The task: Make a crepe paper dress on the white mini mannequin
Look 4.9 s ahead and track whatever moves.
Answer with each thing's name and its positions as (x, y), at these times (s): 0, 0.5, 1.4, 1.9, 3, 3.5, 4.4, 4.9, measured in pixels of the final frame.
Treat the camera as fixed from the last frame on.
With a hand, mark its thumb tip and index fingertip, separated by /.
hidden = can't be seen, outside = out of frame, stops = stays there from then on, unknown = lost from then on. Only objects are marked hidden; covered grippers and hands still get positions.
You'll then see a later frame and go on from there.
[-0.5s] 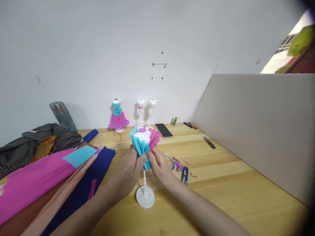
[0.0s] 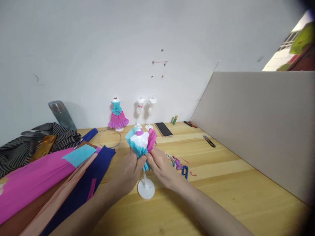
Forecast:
white mini mannequin with blue and pink crepe bodice: (142, 151) (147, 150) (145, 158) (145, 158) (145, 160) (145, 159) (78, 104) (67, 104)
right hand: (145, 152)/(141, 157) (147, 153)/(145, 162) (146, 161)/(141, 164) (146, 158)/(140, 162) (149, 151)/(150, 161) (147, 154)/(148, 162) (145, 160)/(140, 155) (107, 216)/(89, 218)

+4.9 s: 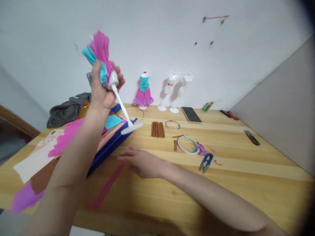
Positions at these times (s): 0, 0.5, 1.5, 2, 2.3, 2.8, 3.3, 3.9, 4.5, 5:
white mini mannequin with blue and pink crepe bodice: (106, 67) (133, 109) (153, 124) (157, 127) (160, 129) (162, 133) (167, 148) (157, 130) (150, 119) (149, 119)
narrow pink crepe paper strip: (111, 180) (142, 133) (176, 120) (174, 129) (168, 132) (165, 136) (163, 142) (158, 130) (160, 126) (155, 116)
short pink crepe paper scrap: hidden hidden hidden hidden hidden hidden hidden hidden (163, 135) (164, 150)
left hand: (96, 59)/(112, 66) (132, 100)/(141, 109) (157, 123)/(155, 132) unknown
right hand: (131, 166)/(119, 163) (157, 138)/(158, 139) (179, 128)/(178, 132) (183, 137)/(172, 140) (183, 131)/(176, 136) (175, 136)/(167, 141) (165, 132)/(161, 137) (159, 125)/(164, 133) (165, 127)/(163, 128) (162, 138)/(157, 133)

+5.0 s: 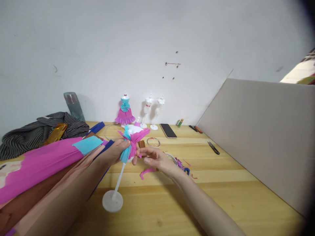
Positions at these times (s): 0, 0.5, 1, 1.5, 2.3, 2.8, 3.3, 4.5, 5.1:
white mini mannequin with blue and pink crepe bodice: (130, 142) (134, 143) (163, 194) (156, 194) (150, 203) (148, 205) (149, 200) (150, 198) (151, 197)
narrow pink crepe paper strip: (133, 144) (142, 149) (155, 173) (151, 184) (144, 202) (145, 197) (147, 193) stops
left hand: (133, 141)/(141, 152) (137, 144)/(138, 157) (154, 198)/(153, 192) (147, 188)/(147, 188) (141, 191)/(139, 192) (145, 193)/(144, 190) (142, 191)/(143, 190) (144, 190)/(147, 185) (144, 189)/(143, 187)
right hand: (143, 161)/(138, 155) (150, 149)/(150, 153) (160, 173)/(158, 171) (151, 182)/(153, 182) (143, 196)/(146, 203) (148, 208)/(144, 211) (150, 192)/(153, 204) (146, 186)/(148, 187) (158, 183)/(157, 188)

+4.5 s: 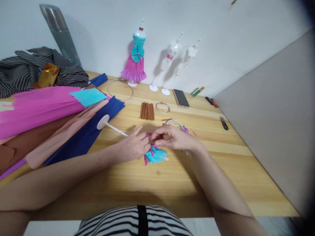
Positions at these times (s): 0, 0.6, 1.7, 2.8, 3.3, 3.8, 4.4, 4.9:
white mini mannequin with blue and pink crepe bodice: (153, 154) (154, 153) (153, 156) (146, 159) (150, 155) (148, 156) (149, 156) (151, 154)
right hand: (153, 146)/(153, 146) (164, 144)/(162, 148) (153, 149)/(154, 156) (147, 152)/(149, 160) (156, 154)/(150, 156) (152, 154)/(148, 159) (154, 155)/(151, 160) (153, 146)/(153, 152)

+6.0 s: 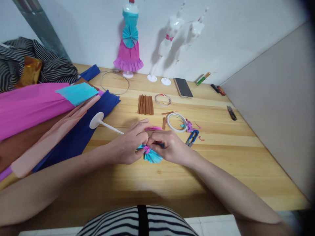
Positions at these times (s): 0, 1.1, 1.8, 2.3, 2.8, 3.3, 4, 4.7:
left hand: (144, 146)/(145, 148) (150, 148)/(142, 150) (148, 145)/(142, 151) (147, 144)/(142, 153) stops
right hand: (151, 144)/(149, 149) (149, 143)/(151, 149) (148, 141)/(149, 145) (151, 146)/(151, 152) (146, 149)/(145, 152) (146, 147)/(147, 150) (147, 147)/(148, 150) (148, 144)/(150, 149)

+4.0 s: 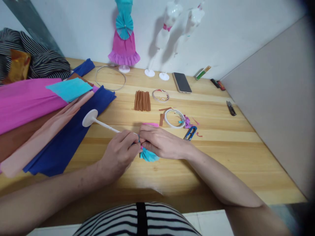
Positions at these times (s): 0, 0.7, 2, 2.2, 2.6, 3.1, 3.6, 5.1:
narrow pink crepe paper strip: (141, 147) (142, 146) (143, 144) stops
right hand: (142, 144)/(143, 148) (143, 141)/(145, 146) (150, 144)/(151, 149) (149, 144)/(147, 150) (148, 142)/(143, 147) (148, 142)/(144, 147) (148, 143)/(147, 147) (150, 141)/(148, 145)

